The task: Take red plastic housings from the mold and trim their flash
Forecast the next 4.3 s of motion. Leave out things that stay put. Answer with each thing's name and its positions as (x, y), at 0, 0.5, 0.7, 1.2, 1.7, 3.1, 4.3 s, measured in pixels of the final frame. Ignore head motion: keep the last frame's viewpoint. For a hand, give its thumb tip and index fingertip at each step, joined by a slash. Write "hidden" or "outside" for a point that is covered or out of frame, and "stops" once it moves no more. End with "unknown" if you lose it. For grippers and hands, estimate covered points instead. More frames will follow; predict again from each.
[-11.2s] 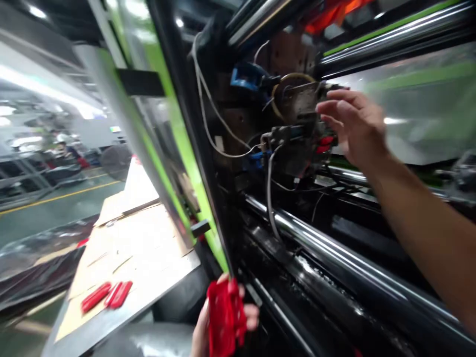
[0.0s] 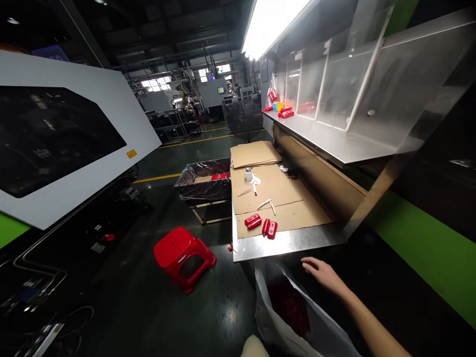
red plastic housing: (253, 221) (253, 221) (253, 221) (255, 219) (254, 223) outside outside
cream-handled flush cutters: (269, 205) (256, 199) (258, 200) (303, 237) outside outside outside
right hand: (303, 267)/(299, 266) (258, 203)/(268, 203) (261, 204)/(267, 203) (318, 256)/(313, 250) outside outside outside

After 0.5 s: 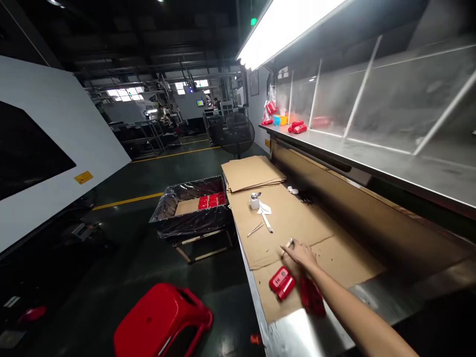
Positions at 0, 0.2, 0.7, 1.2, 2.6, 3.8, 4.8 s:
red plastic housing: (282, 283) (282, 283) (289, 275) (298, 291) hidden hidden hidden
cream-handled flush cutters: (289, 245) (292, 246) outside hidden hidden hidden hidden
right hand: (287, 246)/(297, 242) (289, 247)/(295, 243) outside unknown

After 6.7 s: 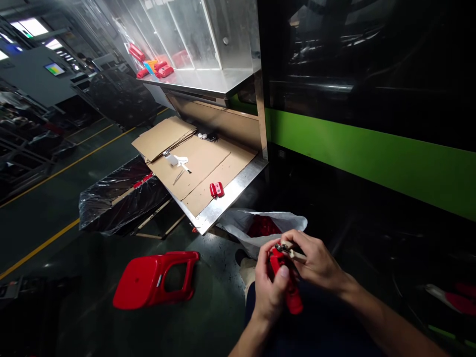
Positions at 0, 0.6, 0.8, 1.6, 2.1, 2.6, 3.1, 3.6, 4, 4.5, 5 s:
red plastic housing: (286, 280) (252, 254) (255, 253) (264, 264) (260, 276) (272, 283) (279, 280) (274, 259) (276, 253) stops
cream-handled flush cutters: (291, 251) (335, 211) (336, 212) (288, 277) (281, 294) (288, 304) (291, 303) (314, 286) (316, 307) (312, 313) (306, 308)
left hand: (284, 264)/(280, 243) (237, 241)/(248, 228) (241, 237)/(251, 223) (249, 239)/(282, 225) (253, 245)/(288, 230) (264, 248)/(318, 279) (275, 246)/(310, 269) (252, 234)/(280, 221) (258, 234)/(282, 223) (248, 238)/(301, 244) (258, 238)/(288, 234)
right hand: (285, 255)/(286, 251) (333, 218)/(333, 212) (325, 213)/(331, 209) (305, 279)/(282, 265) (300, 296)/(279, 281) (309, 301)/(284, 301) (308, 309)/(296, 296) (315, 287)/(304, 259) (304, 288)/(305, 288) (300, 289)/(304, 293) (307, 283)/(301, 285)

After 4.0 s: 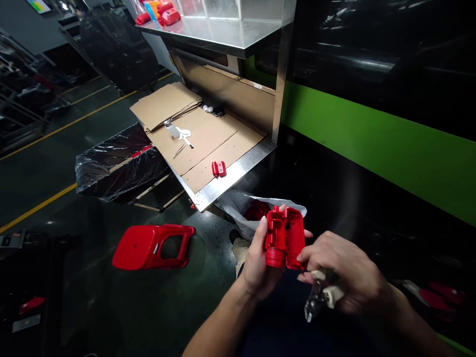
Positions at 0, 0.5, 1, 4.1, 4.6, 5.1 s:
red plastic housing: (285, 238) (284, 240) (282, 238) (203, 145) stops
red plastic housing: (219, 170) (219, 170) (219, 170) (207, 157) (235, 198) (241, 212)
cream-handled flush cutters: (318, 295) (316, 301) (311, 295) hidden (300, 223) (309, 232)
left hand: (264, 217)/(290, 208) (252, 220)/(309, 232) (264, 220)/(298, 221) (209, 168)/(221, 158) (215, 212)/(241, 184) (221, 232)/(247, 186)

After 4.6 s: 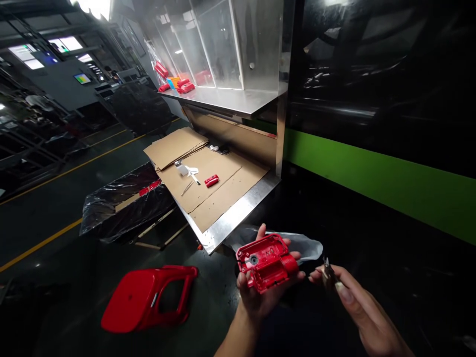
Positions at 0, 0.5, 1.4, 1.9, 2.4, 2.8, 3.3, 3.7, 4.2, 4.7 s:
red plastic housing: (266, 263) (281, 285) (269, 293) (265, 293) (266, 298) (263, 303) (269, 332) (273, 317) (269, 289) (281, 284)
cream-handled flush cutters: (329, 275) (343, 289) (350, 297) (349, 297) (351, 302) (317, 319) (316, 319) (316, 316) (349, 305) (357, 303)
left hand: (241, 272)/(258, 230) (254, 304)/(268, 236) (239, 313)/(262, 239) (238, 312)/(262, 240) (241, 333)/(261, 242) outside/(244, 243) outside/(245, 265) outside/(248, 258) (264, 326)/(247, 242) (258, 290)/(267, 243)
right hand: (339, 288)/(319, 270) (356, 306)/(332, 284) (363, 310)/(333, 294) (362, 308)/(334, 296) (362, 320)/(335, 302) (322, 335)/(315, 300) (317, 334)/(313, 298) (314, 325)/(310, 300) (328, 309)/(325, 287) (332, 300)/(331, 291)

